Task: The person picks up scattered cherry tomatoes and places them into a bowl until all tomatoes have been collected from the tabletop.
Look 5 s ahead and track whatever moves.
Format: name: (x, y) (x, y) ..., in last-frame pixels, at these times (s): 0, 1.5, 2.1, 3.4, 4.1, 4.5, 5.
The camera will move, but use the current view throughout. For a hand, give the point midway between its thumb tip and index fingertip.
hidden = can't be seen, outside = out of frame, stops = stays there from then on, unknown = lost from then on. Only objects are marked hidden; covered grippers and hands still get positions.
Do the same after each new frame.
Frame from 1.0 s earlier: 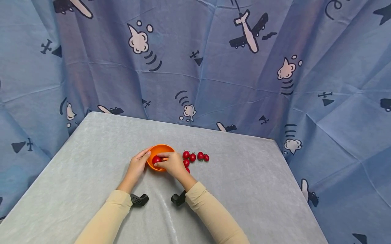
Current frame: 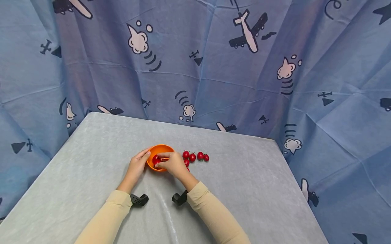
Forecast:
right hand: (163, 160) (192, 159) (194, 165) (192, 169) (192, 169) (193, 169) (193, 166)

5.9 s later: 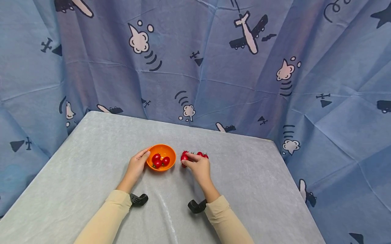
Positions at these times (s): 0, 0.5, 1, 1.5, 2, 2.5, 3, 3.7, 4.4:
red cherry tomato: (184, 159) (181, 155) (177, 152) (173, 152) (167, 154) (164, 155) (160, 155) (158, 156) (156, 157)
right hand: (190, 157) (187, 153) (182, 151) (179, 151) (173, 152) (170, 153) (167, 153) (164, 154) (163, 155)

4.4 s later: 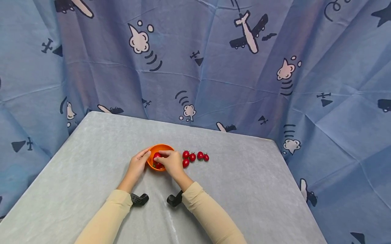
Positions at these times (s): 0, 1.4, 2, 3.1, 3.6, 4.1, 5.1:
right hand: (163, 155) (164, 154) (177, 151) (194, 155) (194, 157) (194, 158) (191, 161)

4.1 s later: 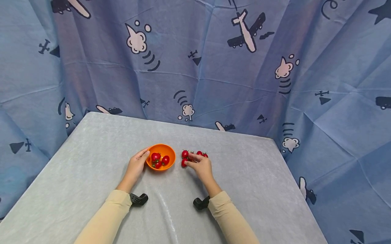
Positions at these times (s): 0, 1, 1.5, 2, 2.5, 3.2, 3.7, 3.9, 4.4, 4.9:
red cherry tomato: (184, 163) (184, 162) (184, 162) (184, 162) (185, 162) (185, 161) (185, 157) (184, 156) (182, 154) (178, 152)
right hand: (193, 158) (190, 160) (190, 161) (190, 161) (190, 161) (191, 160) (191, 156) (190, 155) (188, 153) (184, 151)

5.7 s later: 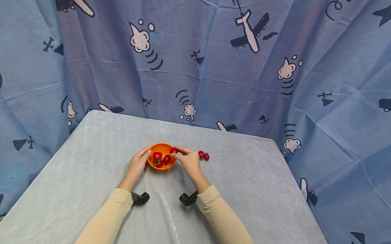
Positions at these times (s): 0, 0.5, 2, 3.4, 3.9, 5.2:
red cherry tomato: (174, 151) (171, 152) (164, 154) stops
right hand: (180, 150) (176, 150) (170, 152) (169, 154) (171, 153) (206, 148)

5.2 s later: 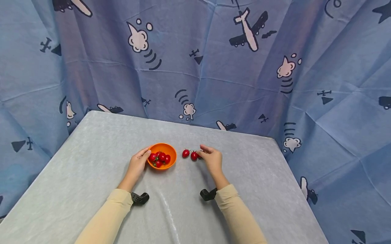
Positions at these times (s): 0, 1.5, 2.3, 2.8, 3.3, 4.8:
small red cherry tomato: (206, 156) (206, 156) (206, 156) (206, 155) (206, 155) (200, 150)
right hand: (205, 148) (214, 152) (213, 153) (213, 153) (213, 154) (207, 149)

